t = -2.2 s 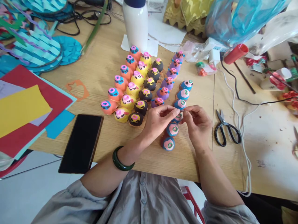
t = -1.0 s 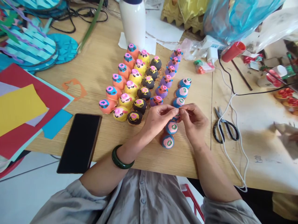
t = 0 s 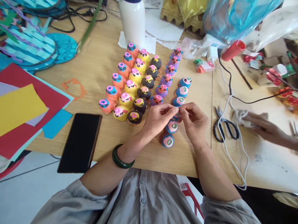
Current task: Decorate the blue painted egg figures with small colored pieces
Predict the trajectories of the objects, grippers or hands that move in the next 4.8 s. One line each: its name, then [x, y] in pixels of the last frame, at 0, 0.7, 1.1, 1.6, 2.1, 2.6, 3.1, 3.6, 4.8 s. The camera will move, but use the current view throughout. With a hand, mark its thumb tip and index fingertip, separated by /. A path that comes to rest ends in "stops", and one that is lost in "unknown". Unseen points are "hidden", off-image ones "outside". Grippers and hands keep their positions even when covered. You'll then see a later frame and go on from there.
tiny decoration piece: hidden hidden hidden hidden hidden hidden hidden [180, 110] [192, 82]
left hand: [184, 107]/[179, 114] [179, 103]/[178, 114] [179, 108]/[179, 111] [181, 108]/[177, 113] [178, 110]/[180, 111] stops
right hand: [179, 108]/[178, 111] [180, 106]/[181, 109] [180, 106]/[179, 110] [178, 109]/[178, 108] [183, 105]/[182, 108] [181, 106]/[180, 108] [180, 106]/[181, 109] [179, 106]/[180, 110] [192, 82]/[191, 85]

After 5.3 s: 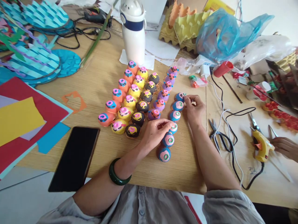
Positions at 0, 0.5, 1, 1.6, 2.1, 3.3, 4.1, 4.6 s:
right hand: [185, 97]/[184, 99] [185, 95]/[186, 97] [191, 100]/[187, 97] [190, 102]/[183, 97] [193, 107]/[188, 101] [175, 125]/[176, 123] stops

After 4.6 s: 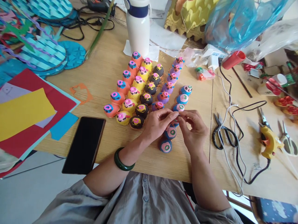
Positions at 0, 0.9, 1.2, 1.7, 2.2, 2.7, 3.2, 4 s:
small colored sticker pieces: [179, 114] [175, 109] [175, 111] [177, 112] [174, 114] [183, 117] [183, 117] [180, 113]
left hand: [181, 112]/[176, 120] [177, 108]/[175, 112] [177, 110]/[176, 111] [177, 115]/[176, 114] [175, 114]/[175, 116] [184, 120]/[183, 116] [182, 119]/[182, 120] [175, 113]/[176, 111]
right hand: [178, 118]/[178, 115] [186, 112]/[186, 112] [187, 111]/[186, 117] [187, 110]/[186, 115] [186, 112]/[184, 118] [183, 113]/[181, 126] [186, 112]/[182, 127] [186, 112]/[182, 119]

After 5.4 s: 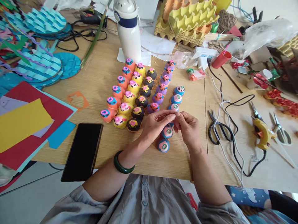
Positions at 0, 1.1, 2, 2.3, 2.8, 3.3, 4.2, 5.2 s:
left hand: [176, 114]/[176, 113] [175, 115]/[175, 112] [174, 113]/[174, 113] [173, 113]/[173, 112] [173, 113]/[174, 110] [173, 113]/[172, 114] [172, 112]/[173, 112] [171, 111]/[172, 114]
right hand: [176, 112]/[176, 124] [176, 113]/[173, 120] [174, 113]/[174, 117] [174, 113]/[173, 118] [175, 113]/[174, 119] [173, 113]/[173, 117] [176, 112]/[175, 117] [174, 114]/[171, 111]

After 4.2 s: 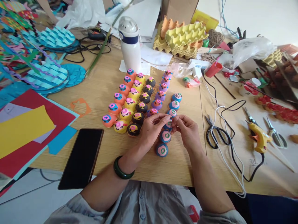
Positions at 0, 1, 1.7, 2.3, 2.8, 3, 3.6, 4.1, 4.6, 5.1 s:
right hand: [174, 116]/[174, 121] [172, 119]/[169, 116] [173, 118]/[170, 117] [171, 117]/[169, 121] [170, 118]/[169, 122] [169, 119]/[169, 121] [171, 118]/[172, 119] stops

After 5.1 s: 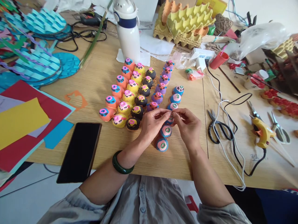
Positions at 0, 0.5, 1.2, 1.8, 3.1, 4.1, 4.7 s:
right hand: [172, 113]/[172, 112] [185, 98]/[184, 99] [185, 93]/[184, 93] [183, 97]/[183, 98] [174, 113]/[174, 113] stops

